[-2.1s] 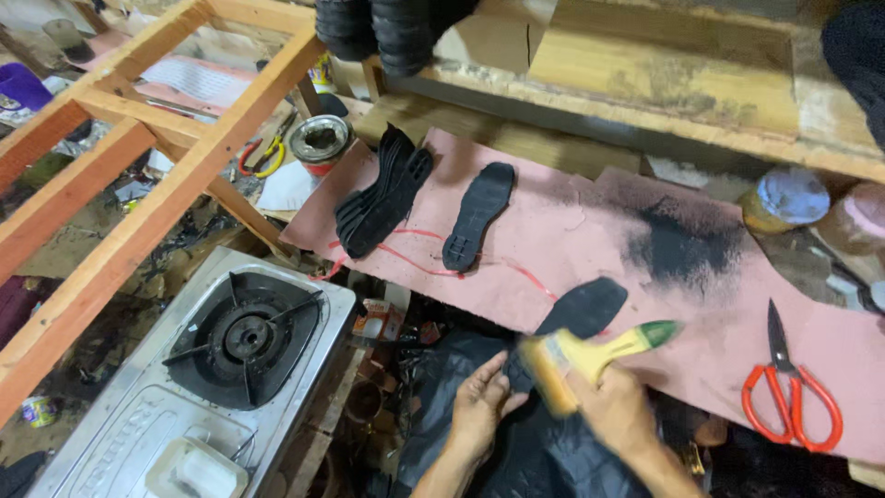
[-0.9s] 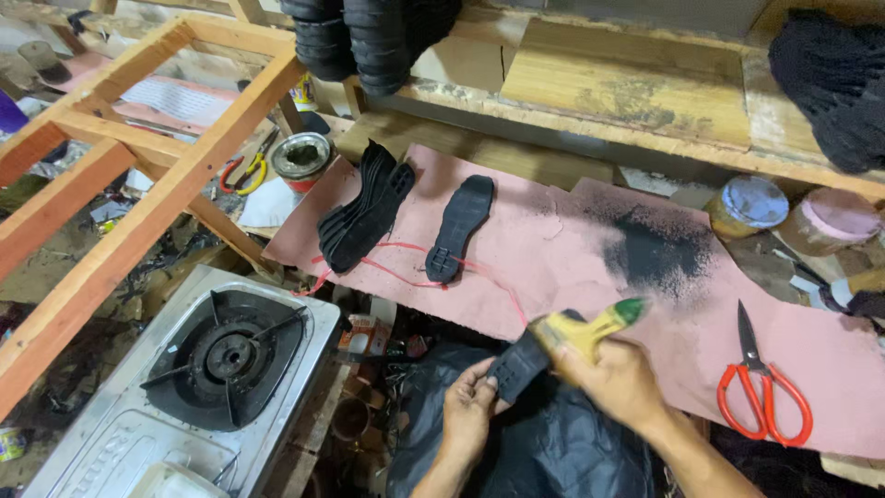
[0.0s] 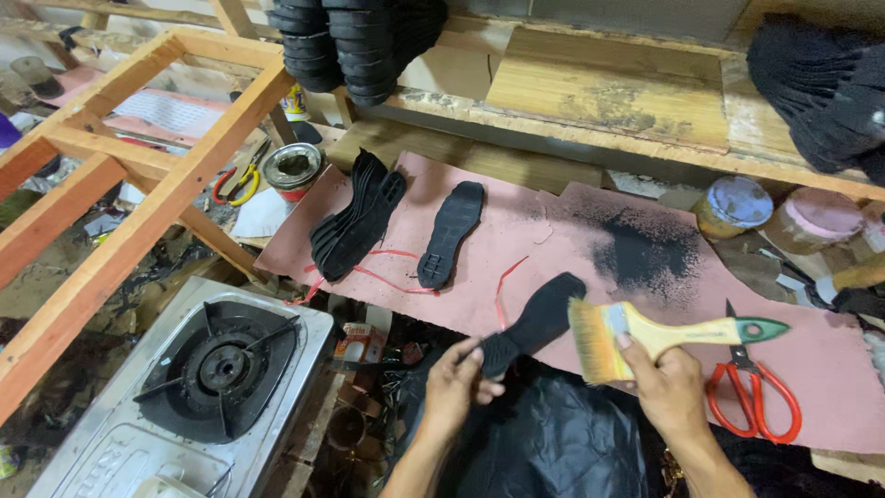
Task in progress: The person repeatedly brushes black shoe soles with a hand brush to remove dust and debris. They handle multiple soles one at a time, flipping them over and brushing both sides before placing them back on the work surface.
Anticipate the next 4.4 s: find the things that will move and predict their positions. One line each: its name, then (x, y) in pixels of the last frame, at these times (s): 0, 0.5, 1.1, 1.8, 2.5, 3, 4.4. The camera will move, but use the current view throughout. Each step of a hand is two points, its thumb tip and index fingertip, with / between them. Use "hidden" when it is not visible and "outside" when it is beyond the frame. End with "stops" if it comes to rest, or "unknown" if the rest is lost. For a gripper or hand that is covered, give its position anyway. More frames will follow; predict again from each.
yellow paintbrush with green tip: (647, 336) (609, 256) (546, 337) (644, 294) (640, 294) (518, 308) (621, 299)
black shoe sole: (530, 328) (532, 340) (537, 315) (525, 302) (521, 320) (503, 348) (446, 234)
left hand: (480, 358)/(481, 344) (483, 381)/(485, 369) (486, 379)/(487, 365) (508, 350)/(500, 325) (484, 357)/(489, 344) (473, 381)/(475, 366) (419, 273)/(408, 259)
right hand: (624, 339)/(625, 344) (588, 264)/(605, 285) (537, 362)/(530, 352) (621, 288)/(616, 297) (609, 295)/(606, 300) (515, 310)/(521, 305) (601, 301)/(599, 308)

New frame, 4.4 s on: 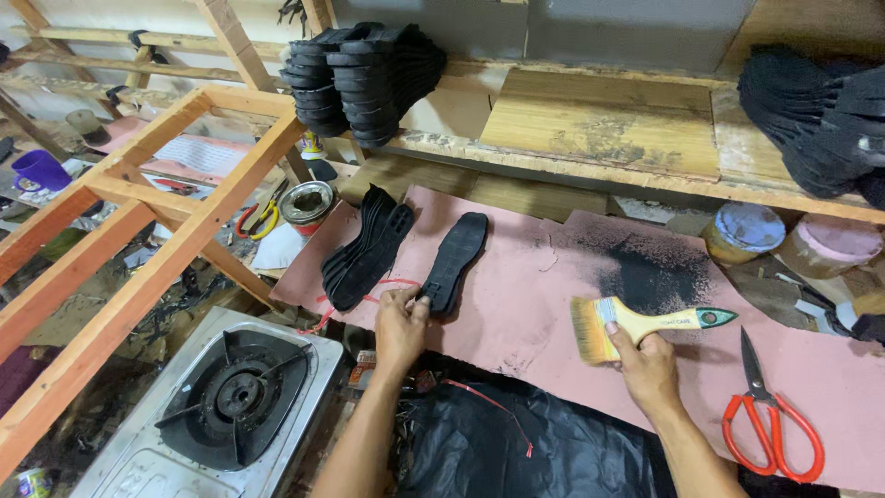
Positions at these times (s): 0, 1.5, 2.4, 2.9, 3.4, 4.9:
yellow paintbrush with green tip: (632, 325) (628, 330) (662, 330) (645, 321) (615, 264) (593, 382)
black shoe sole: (376, 257) (393, 257) (520, 333) (529, 347) (538, 352) (543, 350)
left hand: (427, 300)/(417, 286) (391, 255)/(381, 255) (512, 371)/(510, 350) (478, 388)/(476, 375) (484, 402)/(488, 386) (472, 400)/(504, 385)
right hand: (611, 327)/(610, 334) (607, 332)/(612, 335) (641, 322)/(638, 324) (621, 322)/(622, 330) (596, 276)/(601, 276) (555, 413)/(562, 413)

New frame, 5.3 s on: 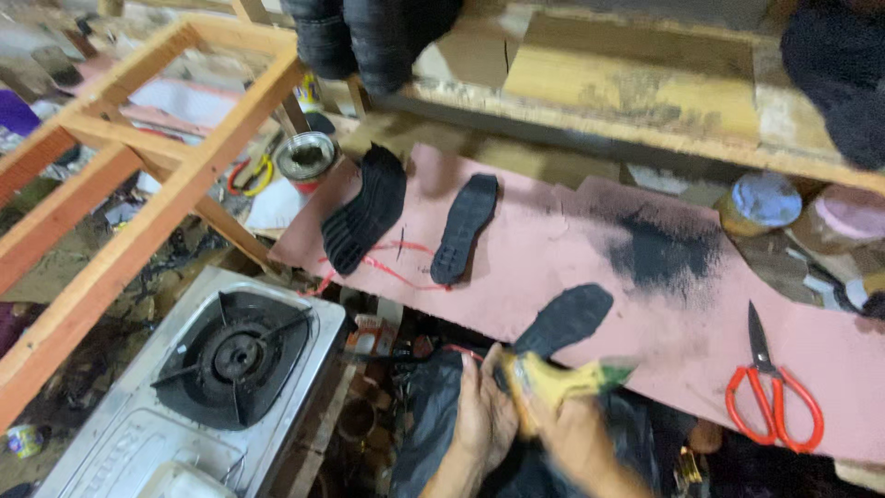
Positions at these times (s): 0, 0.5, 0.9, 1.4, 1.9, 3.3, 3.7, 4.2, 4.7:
yellow paintbrush with green tip: (553, 385) (615, 289) (628, 264) (554, 379) (596, 357) (560, 385) (559, 383) (664, 280) (694, 316)
black shoe sole: (550, 332) (546, 341) (547, 342) (552, 332) (553, 320) (556, 338) (557, 338) (553, 347) (583, 261)
left hand: (460, 358)/(504, 343) (500, 375)/(506, 352) (492, 375)/(502, 354) (491, 371)/(506, 352) (479, 363)/(513, 346) (465, 361)/(503, 340) (466, 359)/(501, 346) (517, 409)/(501, 361) (510, 306)/(522, 299)
right hand: (539, 384)/(552, 371) (594, 310)/(601, 310) (610, 277)/(612, 278) (544, 385)/(546, 372) (564, 378)/(578, 399) (539, 402)/(541, 392) (541, 407)/(544, 398) (638, 284)/(661, 300) (673, 308)/(668, 308)

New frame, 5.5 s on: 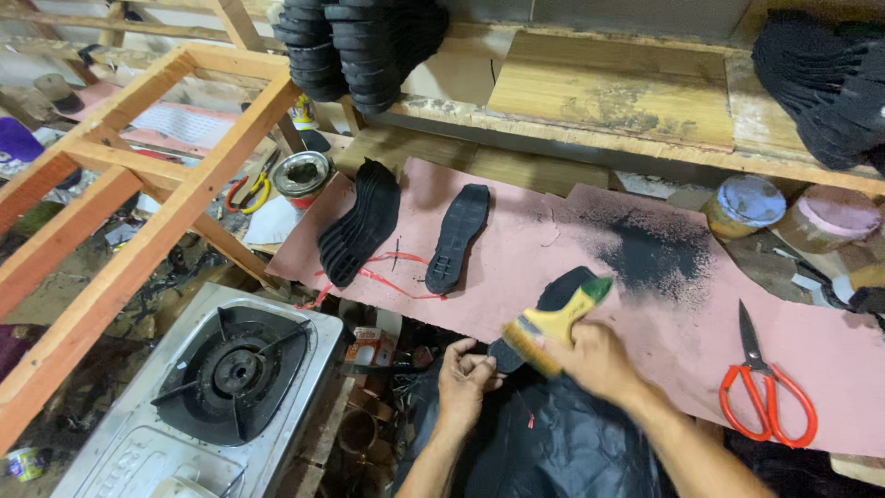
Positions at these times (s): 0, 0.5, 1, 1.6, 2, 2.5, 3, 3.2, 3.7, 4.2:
yellow paintbrush with green tip: (553, 326) (534, 385) (614, 272) (643, 343) (540, 364) (621, 256) (642, 294) stops
black shoe sole: (545, 310) (546, 327) (547, 330) (551, 328) (527, 322) (524, 338) (457, 230) stops
left hand: (490, 359)/(477, 342) (498, 374)/(494, 358) (500, 371)/(499, 360) (522, 387)/(512, 359) (487, 376)/(497, 373) (485, 382)/(482, 360) (438, 267)/(432, 251) (435, 279)/(413, 264) (452, 278)/(436, 251) (435, 270)/(413, 242)
right hand: (553, 335)/(564, 343) (514, 396)/(521, 382) (586, 287)/(600, 299) (620, 351)/(628, 358) (529, 377)/(531, 364) (595, 270)/(605, 271) (619, 290)/(621, 302) stops

